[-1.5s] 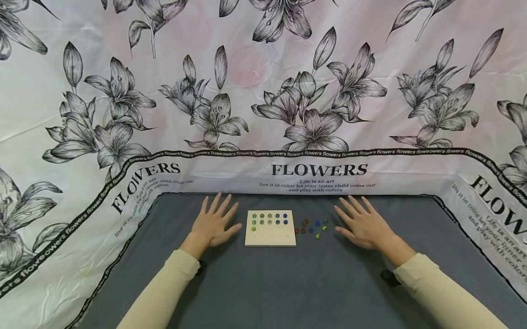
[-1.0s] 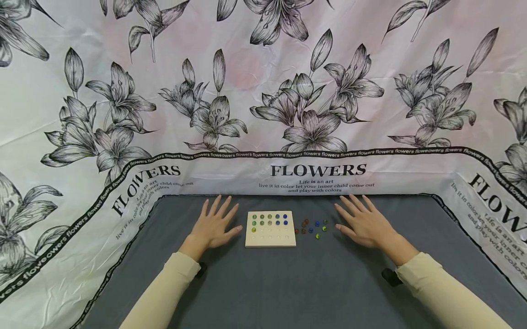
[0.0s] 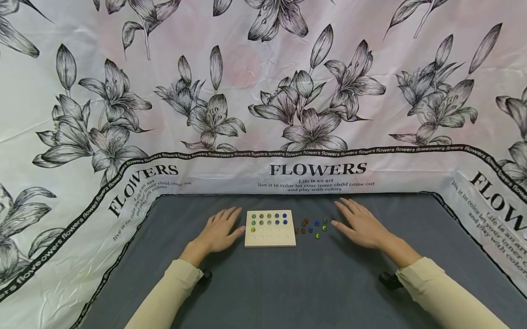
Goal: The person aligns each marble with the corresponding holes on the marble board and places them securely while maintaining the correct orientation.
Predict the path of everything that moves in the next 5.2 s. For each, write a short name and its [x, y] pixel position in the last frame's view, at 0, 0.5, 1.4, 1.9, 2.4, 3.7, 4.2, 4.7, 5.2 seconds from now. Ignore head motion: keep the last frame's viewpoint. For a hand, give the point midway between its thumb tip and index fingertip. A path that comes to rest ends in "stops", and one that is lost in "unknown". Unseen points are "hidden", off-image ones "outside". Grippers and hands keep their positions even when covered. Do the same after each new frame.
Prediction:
clear green glass marble: [325, 221] [325, 221] [325, 221] [324, 222] [323, 222] [317, 216] [307, 219] [297, 220] [287, 222]
right hand: [337, 211] [338, 211] [329, 217] [326, 219] [325, 220] [320, 214] [309, 216] [299, 218] [290, 221]

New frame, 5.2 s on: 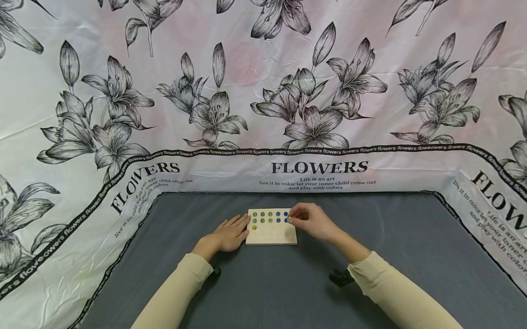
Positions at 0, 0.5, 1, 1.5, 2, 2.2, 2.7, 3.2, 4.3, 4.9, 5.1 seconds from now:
clear green glass marble: [289, 219] [281, 221] [272, 223] [267, 226] [264, 227] [263, 227] [260, 228] [256, 231] stops
right hand: [292, 219] [284, 221] [275, 223] [270, 226] [266, 227] [265, 227] [263, 227] [259, 230] [258, 233] [260, 232] [263, 233]

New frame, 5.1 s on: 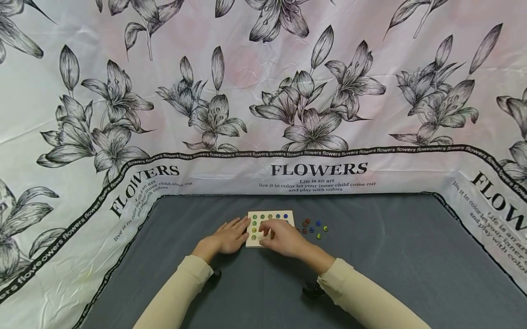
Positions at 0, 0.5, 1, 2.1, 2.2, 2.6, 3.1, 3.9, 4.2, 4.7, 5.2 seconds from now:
right hand: [263, 235] [275, 235] [290, 233] [323, 222] [325, 221] [328, 223] stops

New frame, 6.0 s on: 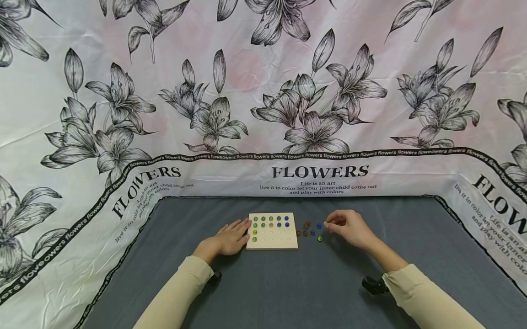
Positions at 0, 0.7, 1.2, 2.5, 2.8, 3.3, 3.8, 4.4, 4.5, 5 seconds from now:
yellow-green glass marble: [325, 224] [320, 223] [312, 223] [295, 222] [292, 222] [285, 222] [279, 224] [272, 225] [271, 225] [268, 228]
right hand: [328, 224] [322, 222] [314, 222] [296, 220] [294, 221] [287, 221] [281, 223] [275, 224] [274, 224] [270, 227]

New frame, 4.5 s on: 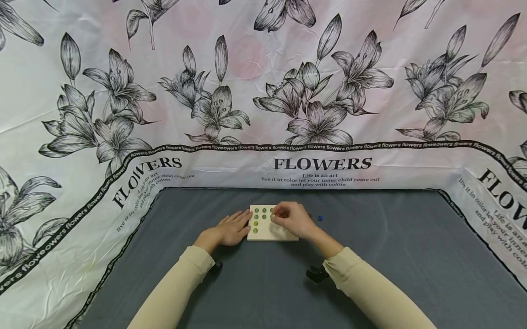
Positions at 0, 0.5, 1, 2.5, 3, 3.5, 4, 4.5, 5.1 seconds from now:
right hand: [276, 217] [271, 219] [269, 221] [268, 223] [267, 224] [271, 227] [280, 230] [292, 232] [305, 231]

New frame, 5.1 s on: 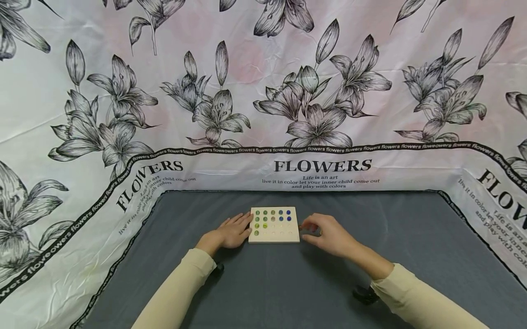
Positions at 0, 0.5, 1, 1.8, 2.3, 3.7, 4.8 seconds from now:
right hand: [306, 233] [319, 229] [324, 229] [323, 229] [324, 230] [323, 232] [319, 229]

